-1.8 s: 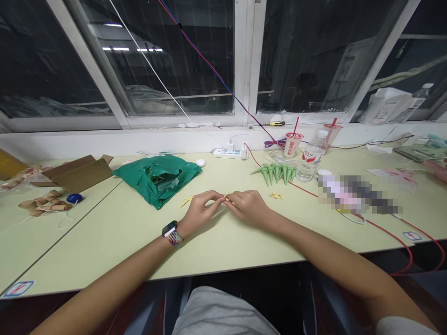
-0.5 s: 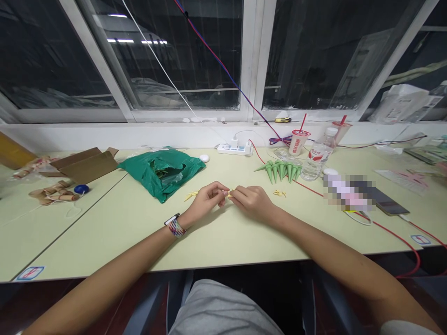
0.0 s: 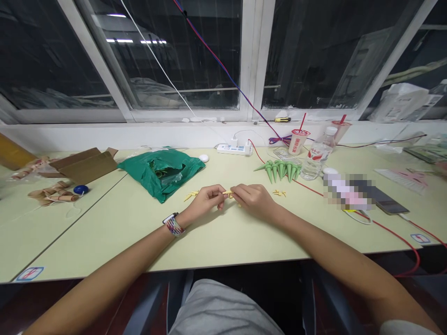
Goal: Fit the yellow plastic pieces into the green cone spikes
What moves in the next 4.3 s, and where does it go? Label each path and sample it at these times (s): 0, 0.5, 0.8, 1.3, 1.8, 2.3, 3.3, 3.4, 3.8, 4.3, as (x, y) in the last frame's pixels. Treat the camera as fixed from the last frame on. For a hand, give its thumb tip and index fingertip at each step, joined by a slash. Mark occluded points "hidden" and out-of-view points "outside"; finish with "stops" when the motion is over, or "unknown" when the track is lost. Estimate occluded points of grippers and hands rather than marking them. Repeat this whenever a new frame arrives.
small yellow plastic piece: (230, 195) (230, 195) (230, 195) (230, 196) (230, 194) (231, 196) (236, 192) (240, 187) hidden hidden
left hand: (231, 194)/(226, 201) (229, 195)/(226, 196) (226, 192)/(219, 206) (228, 194)/(224, 201) (231, 198)/(227, 195) (229, 195)/(223, 201) (226, 194)/(232, 193) (224, 191)/(230, 191) (201, 177)/(204, 180) (202, 184)/(202, 189)
right hand: (234, 193)/(235, 196) (233, 194)/(236, 197) (232, 195)/(235, 198) (233, 195)/(235, 197) (233, 195)/(235, 197) (232, 197)/(235, 199) (241, 192)/(237, 192) (244, 188)/(240, 188) (277, 179)/(278, 181) (281, 188)/(280, 188)

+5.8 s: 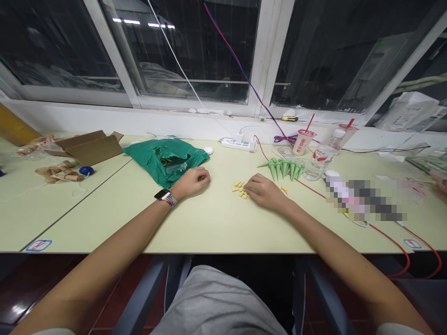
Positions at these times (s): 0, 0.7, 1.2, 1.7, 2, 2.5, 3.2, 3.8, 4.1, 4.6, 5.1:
small yellow plastic piece: hidden hidden (247, 186) (237, 193) (236, 192) (237, 191) (236, 192) stops
left hand: (210, 178)/(209, 183) (210, 178)/(210, 182) (213, 178)/(214, 179) (234, 196)/(236, 194) (234, 195)/(237, 193) (235, 194)/(238, 191) (235, 194)/(235, 194) (233, 198)/(238, 198) (235, 199)/(239, 199) (237, 197)/(239, 192) (235, 191)/(230, 198)
right hand: (249, 190)/(244, 191) (247, 188)/(247, 192) (251, 185)/(250, 187) (242, 193)/(241, 195) (241, 193)/(240, 195) (239, 194)/(239, 197) (237, 191)/(239, 198) (238, 198)/(241, 207) (241, 199)/(240, 205) (244, 193)/(243, 196) (242, 195)/(242, 197)

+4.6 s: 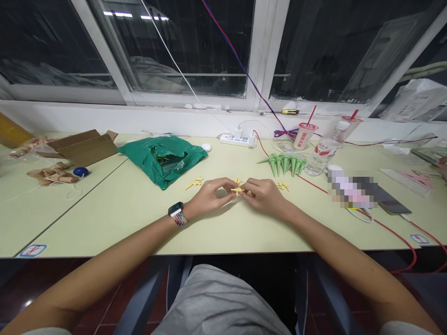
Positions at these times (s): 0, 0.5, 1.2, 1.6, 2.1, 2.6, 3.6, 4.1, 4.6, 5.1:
small yellow plastic piece: (238, 190) (238, 192) (237, 190) (237, 191) (237, 191) (237, 190) (251, 181) (280, 177) (280, 183) (281, 185)
thin yellow plastic pin: (233, 190) hidden hidden (232, 191) (231, 191) (230, 190) (226, 180) (204, 176) hidden hidden
left hand: (236, 195)/(238, 190) (234, 189)/(229, 197) (233, 191)/(232, 194) (234, 192)/(232, 191) (235, 194)/(235, 193) (232, 192)/(231, 191) (221, 179)/(221, 184) (201, 173)/(204, 175) (205, 175)/(210, 177) (208, 176)/(210, 181)
right hand: (243, 191)/(242, 194) (242, 193)/(241, 195) (242, 192)/(242, 195) (241, 193)/(242, 195) (239, 195)/(236, 193) (238, 193)/(236, 192) (253, 182)/(251, 181) (282, 179)/(281, 180) stops

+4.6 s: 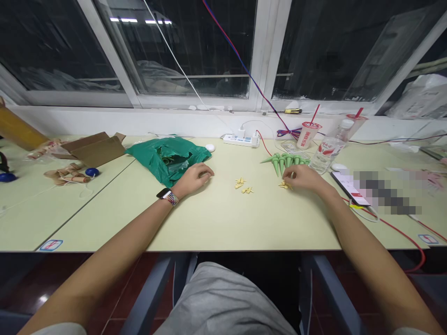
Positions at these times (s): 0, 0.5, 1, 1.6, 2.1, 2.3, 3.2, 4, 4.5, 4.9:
small yellow plastic piece: (250, 190) (250, 190) (250, 190) (251, 191) (241, 187) (237, 184) (239, 187) (239, 190) stops
left hand: (209, 175)/(213, 177) (212, 176)/(213, 180) (209, 164)/(213, 168) (216, 170)/(218, 172) (235, 187)/(235, 186) (237, 186)/(239, 186) (236, 190)/(241, 187) (237, 194)/(240, 192) (237, 187)/(232, 195) (237, 185)/(234, 185)
right hand: (288, 180)/(285, 181) (286, 180)/(285, 182) (260, 185)/(256, 185) (257, 190)/(252, 192) (244, 189)/(245, 189) (237, 187)/(241, 188) (240, 186)/(241, 191) (240, 192)/(240, 196) (241, 194)/(236, 195) (242, 195)/(237, 196)

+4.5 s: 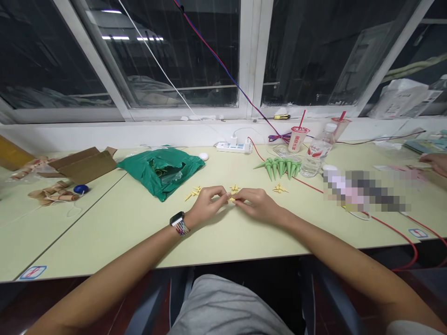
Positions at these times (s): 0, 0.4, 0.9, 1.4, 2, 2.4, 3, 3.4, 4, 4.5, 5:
small yellow plastic piece: (233, 200) (232, 197) (237, 191) (236, 192) (238, 190) (238, 191) (237, 192) (237, 193) (236, 193) (251, 187) (285, 186)
thin yellow plastic pin: hidden hidden hidden (230, 193) (233, 191) (233, 192) (232, 193) (232, 194) (229, 192) (220, 186) (199, 183)
left hand: (232, 195)/(227, 203) (231, 193)/(229, 194) (232, 198)/(237, 195) (231, 197)/(236, 194) (229, 198)/(239, 194) (230, 197)/(237, 188) (229, 196)/(237, 189) (230, 197)/(236, 195) (231, 196)/(232, 198) (217, 184)/(216, 195) (197, 180)/(201, 182)
right hand: (236, 202)/(231, 203) (238, 203)/(232, 205) (242, 193)/(236, 193) (241, 195)/(236, 193) (241, 192)/(238, 192) (241, 194)/(238, 194) (241, 194)/(238, 195) (241, 195)/(238, 195) (241, 196)/(237, 196) (252, 188)/(252, 188) (287, 183)/(289, 187)

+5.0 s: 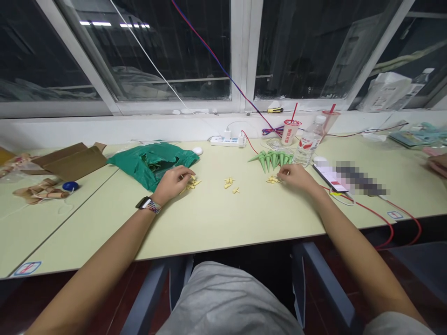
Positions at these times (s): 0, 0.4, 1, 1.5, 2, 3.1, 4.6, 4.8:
small yellow plastic piece: (236, 191) (236, 191) (236, 191) (236, 191) (236, 191) (222, 187) stops
left hand: (191, 174)/(195, 176) (193, 176)/(195, 179) (201, 180)/(202, 183) (203, 181)/(202, 186) (202, 180)/(202, 184) (223, 192)/(223, 188) (218, 189)/(218, 189) (216, 188)/(221, 188)
right hand: (279, 175)/(281, 178) (278, 178)/(279, 180) (280, 169)/(280, 174) (244, 177)/(240, 178) (238, 180)/(235, 182) (224, 189)/(224, 187) (223, 195)/(223, 193) (223, 194)/(223, 193)

